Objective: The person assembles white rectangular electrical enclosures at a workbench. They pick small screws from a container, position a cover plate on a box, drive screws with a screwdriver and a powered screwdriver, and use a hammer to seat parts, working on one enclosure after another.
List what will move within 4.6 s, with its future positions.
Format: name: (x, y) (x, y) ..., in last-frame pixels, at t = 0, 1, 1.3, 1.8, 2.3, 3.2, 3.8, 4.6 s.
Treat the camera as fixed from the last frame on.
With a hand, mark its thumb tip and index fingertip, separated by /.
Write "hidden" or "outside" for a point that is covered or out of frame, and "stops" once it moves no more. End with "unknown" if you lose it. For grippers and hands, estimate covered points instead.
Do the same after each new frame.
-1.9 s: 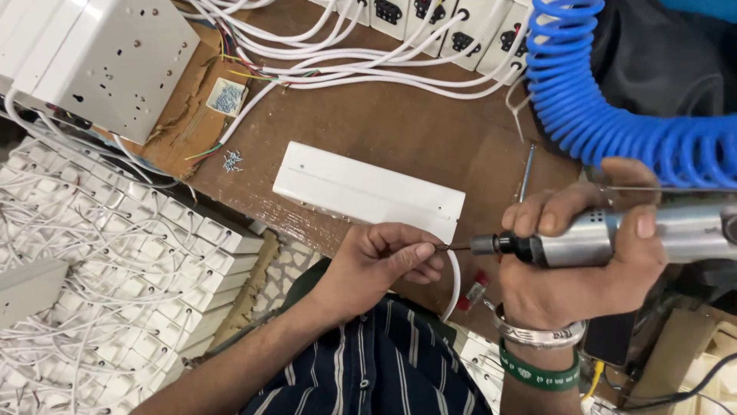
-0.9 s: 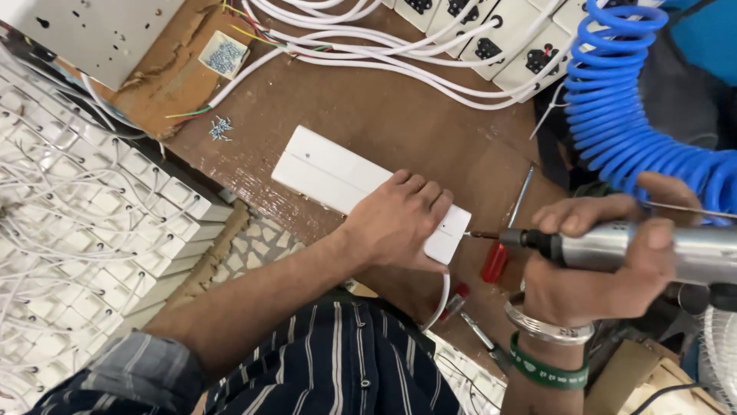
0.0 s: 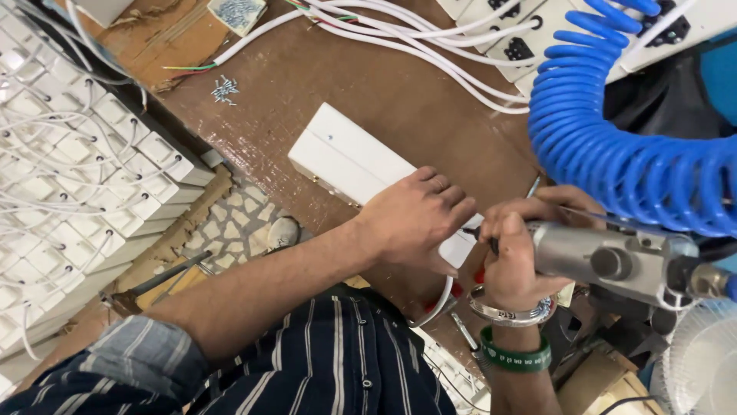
white rectangular enclosure: (383, 187) (380, 184) (384, 185) (411, 199) (393, 257) (397, 195) stops
silver pneumatic screwdriver with blue coiled hose: (593, 256) (594, 239) (591, 228) (699, 177) (499, 187) (501, 196) stops
left hand: (454, 275)/(462, 200) (453, 272)/(469, 203) (455, 272)/(468, 201) (426, 253)/(457, 178) (346, 280)/(373, 228) (328, 188)/(354, 110) (329, 90)/(351, 120) (419, 270)/(446, 201)
right hand: (510, 211)/(562, 192) (513, 209)/(586, 181) (511, 202)/(581, 174) (624, 178)/(646, 163) (488, 211)/(529, 190) (413, 255)/(467, 226) (506, 257)/(476, 225) (497, 252)/(469, 227)

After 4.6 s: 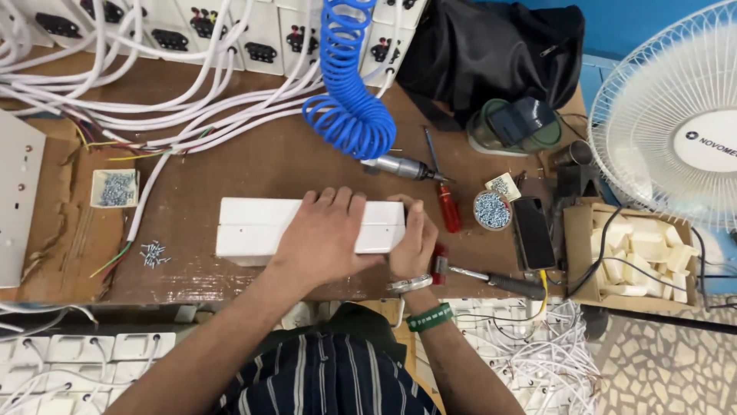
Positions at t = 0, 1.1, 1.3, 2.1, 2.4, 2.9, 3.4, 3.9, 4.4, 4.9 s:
white rectangular enclosure: (311, 229) (317, 221) (317, 221) (317, 221) (317, 221) (317, 221) (317, 221) (317, 221) (317, 221) (292, 224)
silver pneumatic screwdriver with blue coiled hose: (403, 167) (403, 167) (403, 167) (403, 167) (395, 158) (440, 152) (467, 171) (469, 180) (483, 172) (440, 178)
small metal screw: hidden hidden hidden hidden hidden (358, 244) (360, 246) (345, 254) (365, 240) hidden
left hand: (377, 264)/(356, 202) (402, 258)/(373, 200) (404, 267)/(382, 238) (378, 245)/(378, 229) (339, 250)/(356, 243) (344, 253)/(352, 239) (345, 257)/(355, 242) (333, 255)/(348, 253) (355, 248)/(362, 234) (373, 235)/(360, 188)
right hand: (420, 206)/(392, 205) (495, 211)/(498, 201) (495, 203)/(497, 196) (408, 204)/(408, 188) (408, 181)/(411, 151) (431, 179)/(415, 165) (451, 171)/(422, 158) (433, 168)/(427, 162) (448, 160)/(452, 114) (401, 180)/(404, 144)

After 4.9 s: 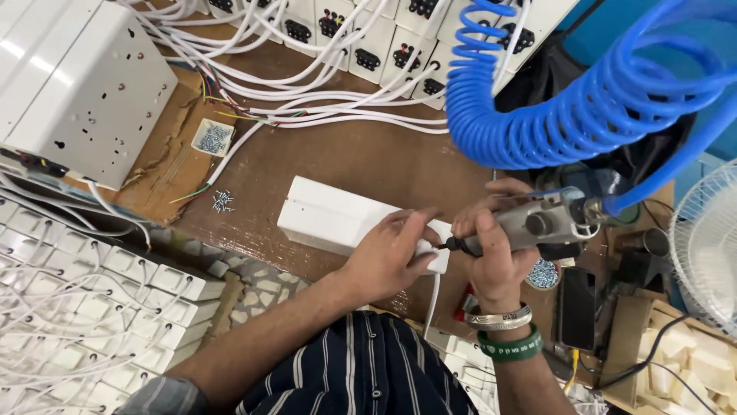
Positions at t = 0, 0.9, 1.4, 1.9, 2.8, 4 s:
white rectangular enclosure: (364, 225) (378, 220) (387, 220) stops
silver pneumatic screwdriver with blue coiled hose: (524, 227) (527, 239) (541, 249) (554, 254) (549, 260) (569, 218)
left hand: (433, 259)/(437, 212) (447, 274)/(445, 220) (446, 271)/(454, 239) (446, 270)/(455, 238) (449, 260)/(453, 244) (454, 258)/(454, 247)
right hand: (483, 217)/(495, 184) (479, 228)/(497, 199) (490, 232)/(505, 210) (496, 238)/(501, 229) (491, 240)/(523, 210) (524, 201)/(542, 178)

